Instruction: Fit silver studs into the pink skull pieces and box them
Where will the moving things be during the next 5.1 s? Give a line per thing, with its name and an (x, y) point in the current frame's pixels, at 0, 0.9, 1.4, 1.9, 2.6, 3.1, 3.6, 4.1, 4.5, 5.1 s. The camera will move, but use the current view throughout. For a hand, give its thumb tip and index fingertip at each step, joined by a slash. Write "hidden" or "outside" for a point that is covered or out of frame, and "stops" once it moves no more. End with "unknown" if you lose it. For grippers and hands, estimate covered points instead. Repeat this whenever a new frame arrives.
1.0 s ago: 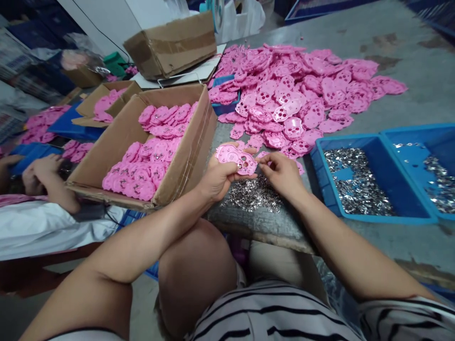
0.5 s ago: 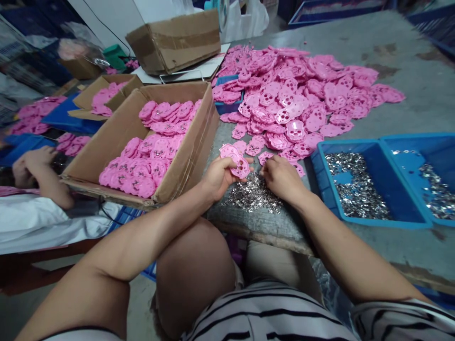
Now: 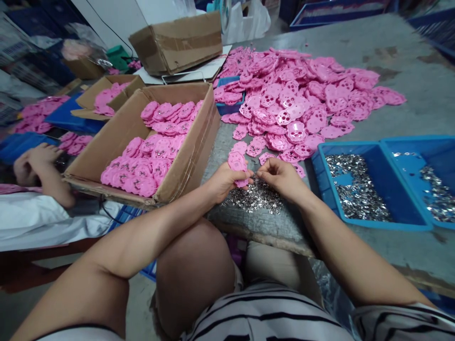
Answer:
pink plastic skull piece: (238, 169) (238, 167) (240, 165) (243, 170) (249, 161) (249, 162) (250, 161) (248, 163) (249, 164) (252, 168)
left hand: (251, 175)/(248, 163) (253, 173)/(248, 163) (257, 173)/(252, 162) (250, 160)/(255, 159) (258, 155)/(259, 139) (259, 155)/(262, 139) (258, 156)/(259, 137) (257, 173)/(257, 148) (259, 179)/(258, 160) (261, 181)/(258, 159)
right hand: (256, 173)/(262, 174) (252, 171)/(253, 175) (252, 168)/(254, 169) (254, 168)/(260, 174) (256, 166)/(262, 174) (258, 166)/(263, 175) (258, 168)/(262, 174) (264, 160)/(268, 161) (340, 149)/(341, 146) (341, 184)/(330, 182)

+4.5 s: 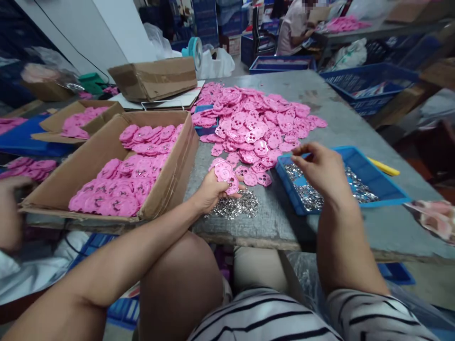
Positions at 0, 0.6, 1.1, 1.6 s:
pink plastic skull piece: (225, 175) (228, 178) (244, 190) (241, 195)
left hand: (234, 187)/(232, 172) (236, 188)/(232, 171) (251, 203)/(249, 182) (250, 205)/(249, 186)
right hand: (288, 159)/(289, 157) (296, 185)/(290, 185) stops

